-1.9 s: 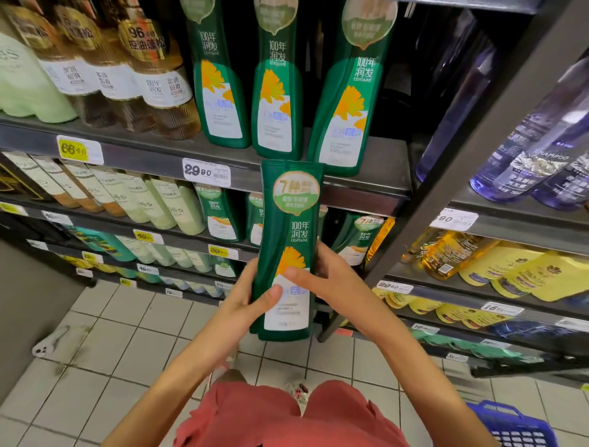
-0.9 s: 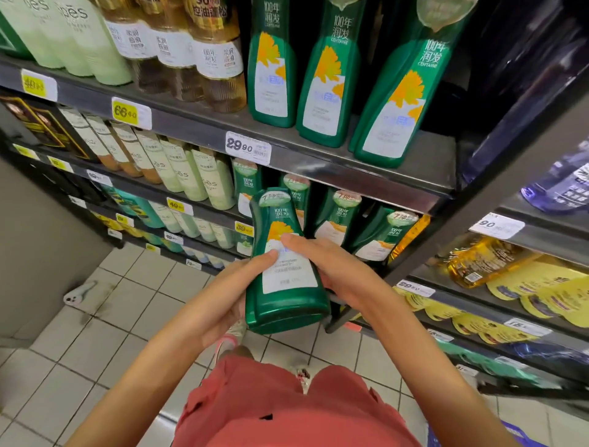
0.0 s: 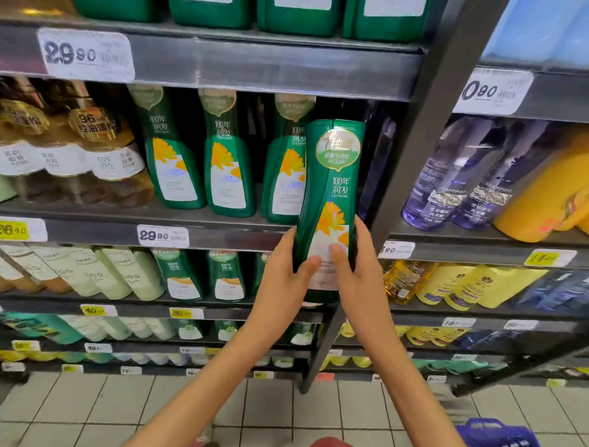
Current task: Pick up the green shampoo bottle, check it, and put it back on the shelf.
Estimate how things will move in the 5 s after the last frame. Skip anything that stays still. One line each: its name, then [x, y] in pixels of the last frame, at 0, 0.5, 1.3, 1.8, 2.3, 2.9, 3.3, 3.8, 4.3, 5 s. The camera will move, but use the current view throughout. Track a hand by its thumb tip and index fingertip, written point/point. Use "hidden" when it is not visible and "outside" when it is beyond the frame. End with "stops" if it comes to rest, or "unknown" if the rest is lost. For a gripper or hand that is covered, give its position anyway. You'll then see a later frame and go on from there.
green shampoo bottle with yellow flower: [329, 209] [336, 206] [318, 202] [321, 164] [332, 156] [343, 160] [353, 161] stops
green shampoo bottle with yellow flower: [289, 159] [291, 159] [291, 180] [283, 177] [283, 177] [283, 177] [283, 177] [283, 177] [283, 178] [283, 216]
left hand: [318, 254]/[318, 223] [300, 212]/[306, 194] [291, 191]/[291, 174] [286, 182]/[293, 167] [326, 194]/[320, 170] [332, 192]/[323, 170] [342, 194]/[334, 169] [340, 201]/[337, 175] [294, 201]/[298, 176] [280, 259]/[294, 235]
right hand: [333, 240]/[346, 210] [333, 232]/[348, 212] [327, 225]/[333, 204] [332, 183]/[347, 160] [344, 179]/[359, 155] [328, 244]/[350, 216] [331, 243]/[346, 213] [329, 239]/[339, 210] [310, 234]/[312, 204] [311, 223]/[282, 227]

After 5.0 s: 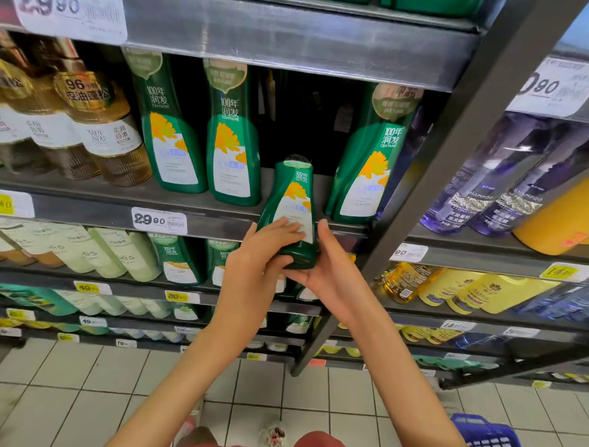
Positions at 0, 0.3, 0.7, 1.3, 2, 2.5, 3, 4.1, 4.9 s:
green shampoo bottle with yellow flower: [291, 210] [289, 219] [294, 261] [286, 272] [283, 280] [275, 262] [272, 288] [257, 312] [301, 160]
left hand: [285, 257]/[302, 233] [254, 242]/[259, 222] [276, 288]/[285, 277] [254, 302]/[278, 287] [284, 347]/[297, 320] [306, 346]/[266, 292] [267, 327]/[272, 308] [262, 354]/[268, 320] [295, 208]/[291, 176]
right hand: [321, 222]/[288, 222] [296, 233]/[284, 231] [295, 295]/[289, 276] [312, 248]/[280, 241] [295, 248]/[269, 248] [270, 264]/[283, 238] [272, 286]/[273, 262] [261, 324]/[260, 273] [304, 204]/[306, 187]

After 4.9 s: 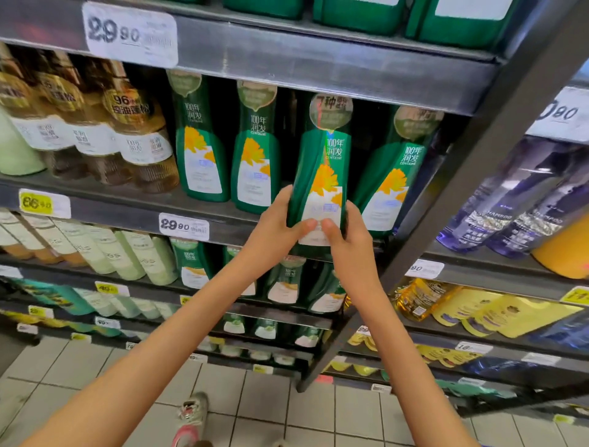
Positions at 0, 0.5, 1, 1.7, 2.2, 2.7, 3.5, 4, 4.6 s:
green shampoo bottle with yellow flower: [322, 173] [326, 166] [327, 168] [325, 164] [325, 161] stops
left hand: [314, 219]/[311, 189] [313, 212]/[305, 172] [306, 220]/[287, 181] [301, 222]/[285, 186] [301, 226]/[286, 187] [305, 232]/[289, 189] [309, 235]/[284, 181] [291, 232]/[288, 198] [239, 170]/[223, 139]
right hand: [323, 216]/[325, 199] [327, 207]/[337, 187] [323, 218]/[348, 197] [317, 239]/[344, 204] [316, 239]/[335, 208] [317, 244]/[334, 208] [323, 242]/[337, 204] [327, 241]/[331, 210] [274, 181]/[286, 146]

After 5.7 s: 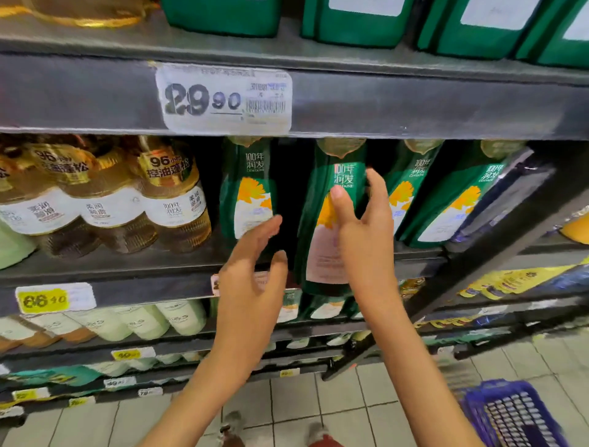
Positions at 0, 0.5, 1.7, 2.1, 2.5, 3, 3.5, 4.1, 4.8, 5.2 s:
green shampoo bottle with yellow flower: [329, 217] [341, 288] [349, 317] [343, 324] [339, 332] [331, 336] [375, 376] [343, 215] [331, 199] [330, 197]
left hand: [282, 253]/[285, 217] [331, 325]/[332, 300] [333, 362]/[319, 319] [361, 387]/[339, 345] [344, 373]/[328, 334] [329, 383]/[310, 336] [398, 414]/[369, 368] [333, 260]/[323, 221] [318, 246]/[289, 208] [309, 241]/[284, 208]
right hand: [331, 187]/[346, 170] [353, 255]/[325, 248] [345, 285]/[320, 273] [357, 290]/[321, 275] [329, 338]/[318, 308] [328, 368]/[319, 323] [361, 330]/[334, 329] [341, 246]/[348, 213] [329, 228]/[347, 193] [335, 260]/[344, 230]

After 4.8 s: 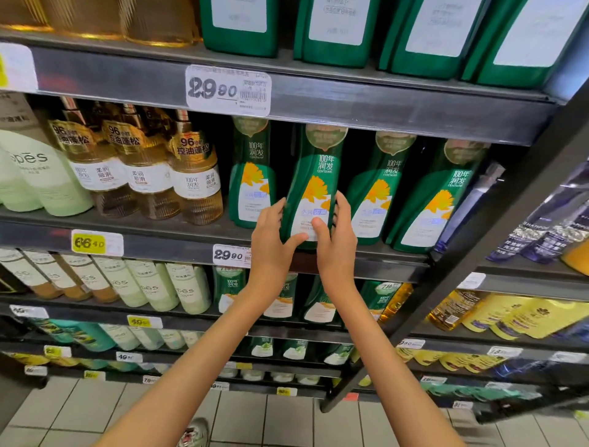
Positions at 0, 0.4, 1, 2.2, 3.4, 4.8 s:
green shampoo bottle with yellow flower: [252, 173] [252, 173] [252, 173] [252, 173] [245, 208] [249, 303]
left hand: [305, 232]/[285, 197] [299, 228]/[282, 198] [300, 228]/[279, 197] [247, 222]/[249, 214] [233, 235]/[229, 224] [245, 359]/[260, 334]
right hand: [315, 216]/[335, 190] [318, 246]/[330, 222] [320, 250]/[330, 224] [285, 222]/[287, 197] [247, 189]/[256, 179] [258, 282]/[242, 277]

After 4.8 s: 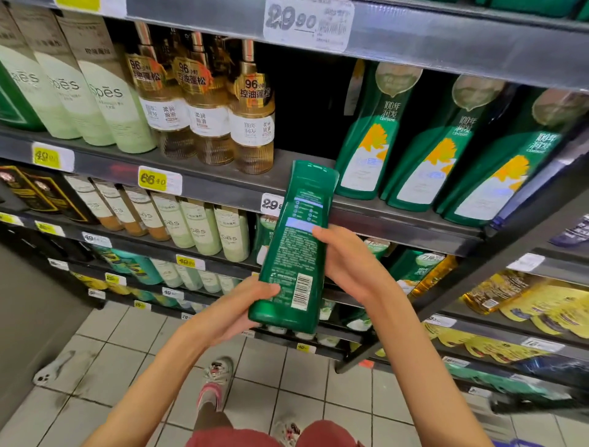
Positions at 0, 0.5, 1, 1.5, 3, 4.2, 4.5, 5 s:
green shampoo bottle with yellow flower: [297, 247] [304, 224] [307, 247] [300, 243] [307, 149] [307, 136] [304, 132] [304, 130]
left hand: [291, 294]/[304, 277] [308, 299]/[306, 267] [310, 287]/[307, 263] [292, 287]/[293, 256] [296, 193]/[295, 170] [295, 183]/[286, 154] [293, 178]/[282, 153] [291, 177]/[277, 152]
right hand: [307, 230]/[290, 225] [321, 209]/[318, 210] [301, 247]/[303, 227] [290, 281]/[301, 240] [304, 174]/[309, 157] [307, 176]/[330, 143] [305, 189]/[325, 158] [308, 189]/[321, 164]

